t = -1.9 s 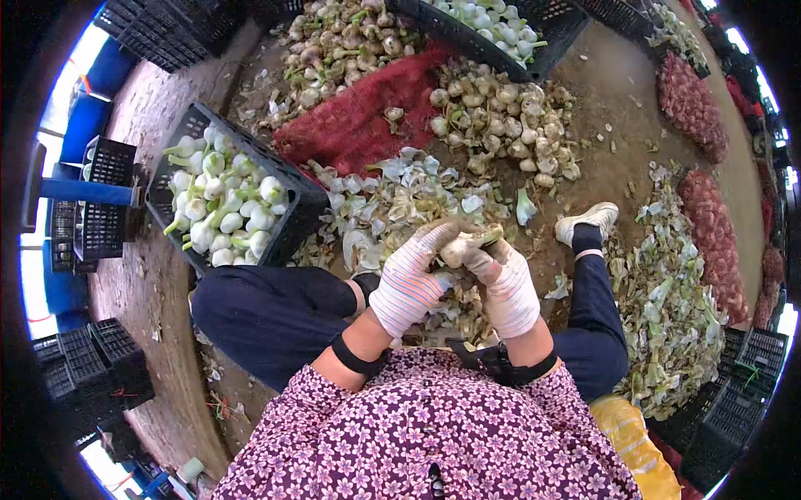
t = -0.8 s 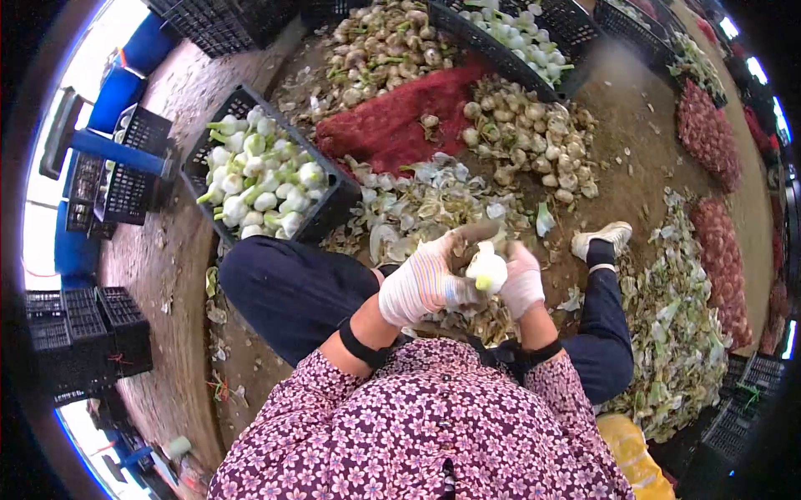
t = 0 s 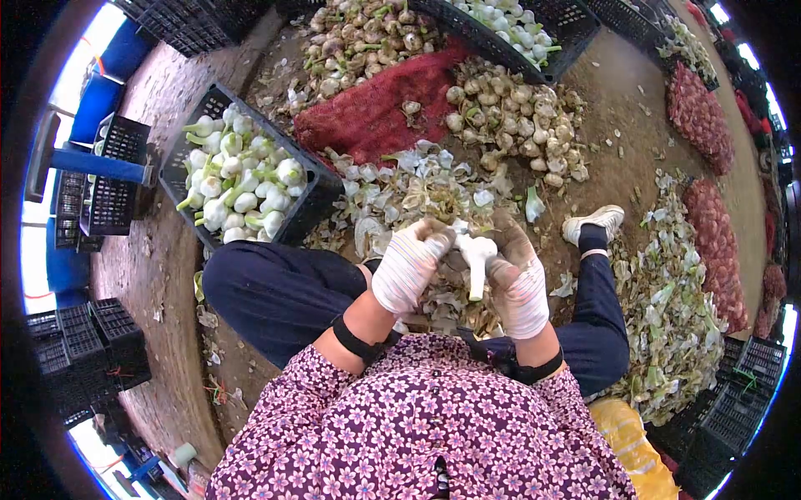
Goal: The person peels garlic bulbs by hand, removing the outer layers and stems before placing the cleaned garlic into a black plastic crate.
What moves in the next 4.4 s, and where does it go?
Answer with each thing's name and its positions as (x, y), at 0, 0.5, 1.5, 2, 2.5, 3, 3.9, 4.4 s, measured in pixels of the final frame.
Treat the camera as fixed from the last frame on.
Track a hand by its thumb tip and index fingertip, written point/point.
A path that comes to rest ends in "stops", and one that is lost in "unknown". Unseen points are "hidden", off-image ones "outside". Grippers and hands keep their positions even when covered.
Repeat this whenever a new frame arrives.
garlic bulb: (478, 250) (481, 243) (531, 10) hidden hidden hidden hidden hidden
garlic bulb: hidden hidden hidden (459, 158) (470, 217) (477, 248) (473, 266) (475, 263)
left hand: (452, 238)/(456, 237) (459, 236)/(460, 229) (447, 201)/(448, 213) (446, 208)/(432, 181) (477, 239)/(469, 195) (484, 275)/(480, 222) (489, 292)/(481, 249) (484, 296)/(487, 241)
right hand: (489, 264)/(493, 217) (483, 261)/(482, 220) (520, 90)/(522, 80) (479, 157)/(480, 157) (481, 211)/(475, 202) (497, 251)/(486, 237) (498, 279)/(500, 258) (496, 270)/(509, 229)

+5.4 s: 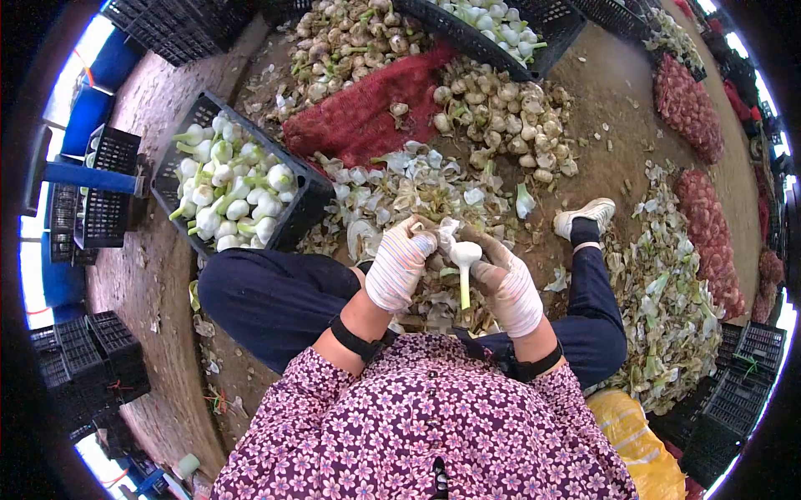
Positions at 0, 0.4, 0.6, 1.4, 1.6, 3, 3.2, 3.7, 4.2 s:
garlic bulb: (464, 254) (469, 244) (470, 230) hidden hidden hidden hidden hidden hidden
garlic bulb: hidden hidden hidden (453, 178) (438, 197) (471, 274) (472, 278) (467, 265) (473, 279)
left hand: (436, 236)/(443, 232) (388, 199)/(402, 202) (402, 205)/(405, 200) (439, 217)/(428, 185) (454, 216)/(438, 181) (485, 301)/(475, 238) (486, 301)/(470, 242) (467, 255)/(461, 228) (480, 304)/(483, 246)
right hand: (476, 270)/(465, 235) (476, 253)/(473, 225) (480, 232)/(477, 212) (476, 173)/(473, 174) (475, 185)/(464, 184) (493, 285)/(476, 260) (494, 282)/(480, 257) (485, 282)/(481, 261) (508, 260)/(497, 250)

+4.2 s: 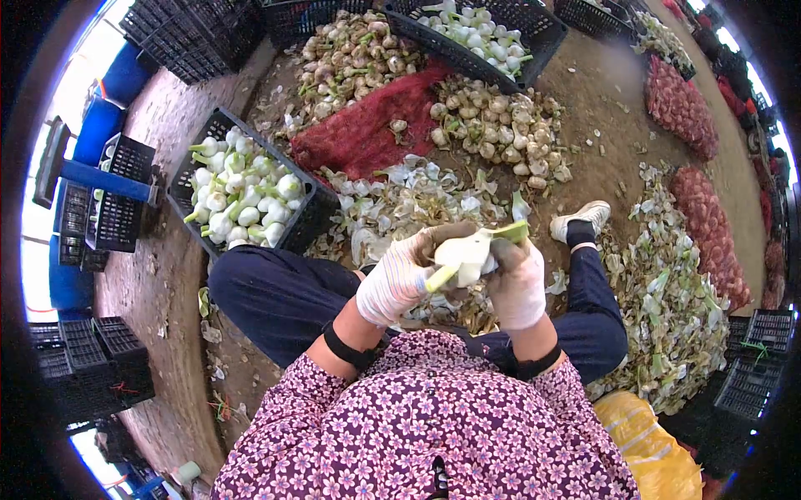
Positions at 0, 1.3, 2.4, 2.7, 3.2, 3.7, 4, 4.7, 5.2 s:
garlic bulb: (459, 259) (466, 245) (466, 263) (464, 251) (445, 265) (204, 175) (189, 174) stops
garlic bulb: hidden hidden hidden hidden hidden hidden (471, 120) (447, 207) (456, 239)
left hand: (462, 272)/(467, 229) (419, 232)/(431, 244) (420, 229)/(424, 231) (389, 204)/(402, 205) (419, 223)/(427, 220) (402, 222)/(405, 218) (429, 220)/(428, 222) (452, 228)/(442, 191) (457, 263)/(457, 212)
right hand: (493, 243)/(482, 235) (466, 255)/(466, 216) (448, 267)/(445, 233) (453, 259)/(443, 229) (442, 268)/(440, 220) (383, 166)/(386, 130) (468, 136)/(472, 123) (466, 199)/(462, 189) (477, 235)/(463, 232)

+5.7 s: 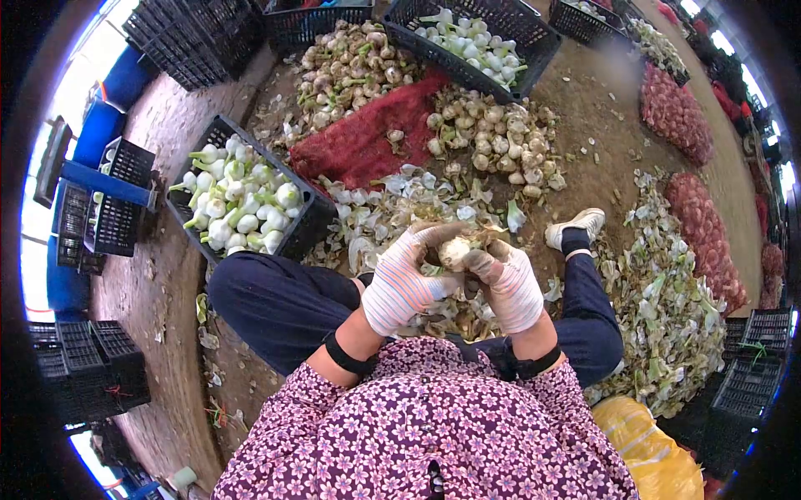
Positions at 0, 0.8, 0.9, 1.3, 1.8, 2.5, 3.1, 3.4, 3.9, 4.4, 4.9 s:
garlic bulb: (454, 252) (454, 249) (452, 253) (463, 281) (468, 254) (460, 250) (454, 243) (457, 253) (469, 171) hidden hidden
garlic bulb: hidden hidden hidden hidden hidden hidden hidden hidden hidden (480, 139) (436, 210)
left hand: (460, 281)/(456, 230) (451, 259)/(445, 232) (456, 264)/(451, 233) (464, 282)/(469, 237) (449, 274)/(457, 239) (430, 235)/(438, 232) (393, 205)/(411, 207) (449, 259)/(452, 244) (396, 210)/(407, 219) (438, 234)/(437, 238) (447, 224)/(436, 196)
right hand: (475, 252)/(461, 247) (476, 262)/(473, 248) (480, 263)/(474, 247) (472, 252)/(473, 239) (477, 266)/(473, 239) (471, 258)/(469, 230) (461, 266)/(444, 234) (454, 271)/(442, 250) (464, 198)/(456, 185) (478, 156)/(475, 151) (456, 190)/(450, 195)

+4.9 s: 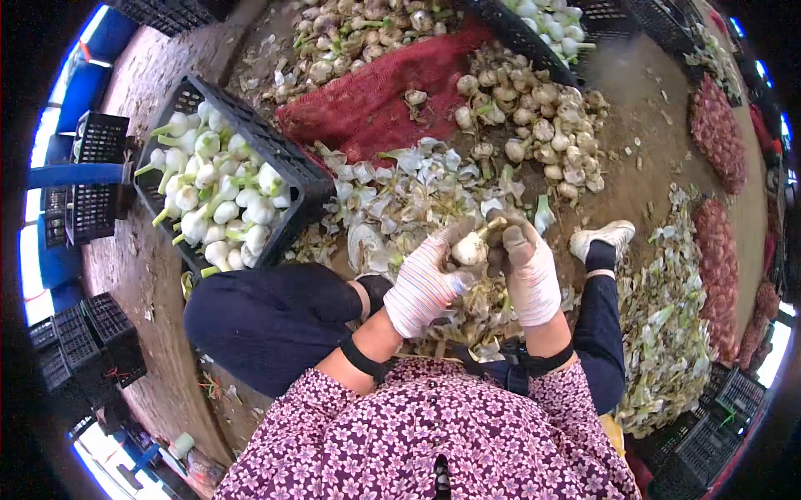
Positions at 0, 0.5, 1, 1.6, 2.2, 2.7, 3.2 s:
garlic bulb: (469, 249) (481, 314) (486, 353) (487, 371) (483, 364) (497, 355) (501, 351)
left hand: (481, 275)/(472, 224) (483, 337)/(490, 281) (488, 376)/(504, 318) (491, 399)/(512, 350) (498, 392)/(494, 330) (491, 426)/(515, 361) (479, 371)/(487, 335)
right hand: (502, 231)/(489, 224) (507, 332)/(494, 290) (516, 377)/(505, 319) (514, 370)/(511, 351) (509, 368)/(511, 353) (500, 298)/(510, 275) (516, 374)/(521, 323)

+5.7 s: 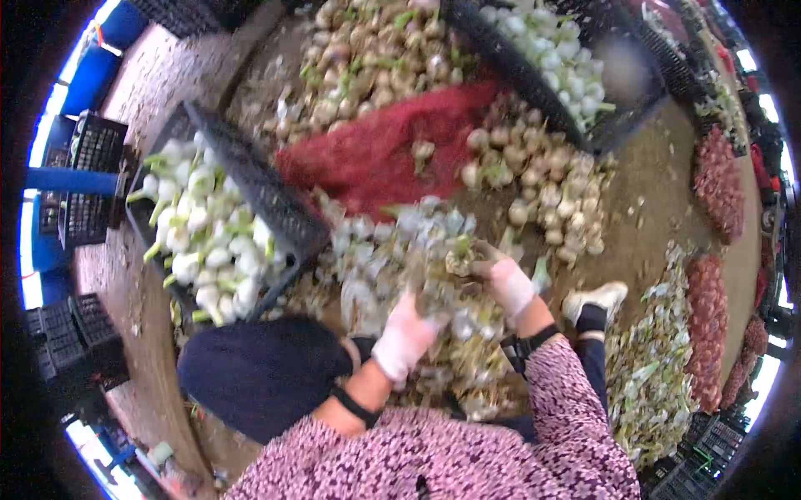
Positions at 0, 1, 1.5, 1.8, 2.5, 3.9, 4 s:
garlic bulb: (461, 259) (466, 425) (465, 429) (469, 408) (479, 423) (457, 372) (454, 354)
left hand: (448, 314)/(427, 272) (479, 455)/(474, 402) (470, 465)/(475, 407) (470, 483)/(482, 413) (460, 418)/(458, 407) (404, 318)/(410, 313) (409, 317)/(413, 309)
right hand: (470, 266)/(463, 246) (489, 429)/(480, 407) (506, 433)/(499, 415) (492, 380)/(514, 352) (481, 434)/(497, 411) (472, 389)/(455, 348) (460, 373)/(453, 328)

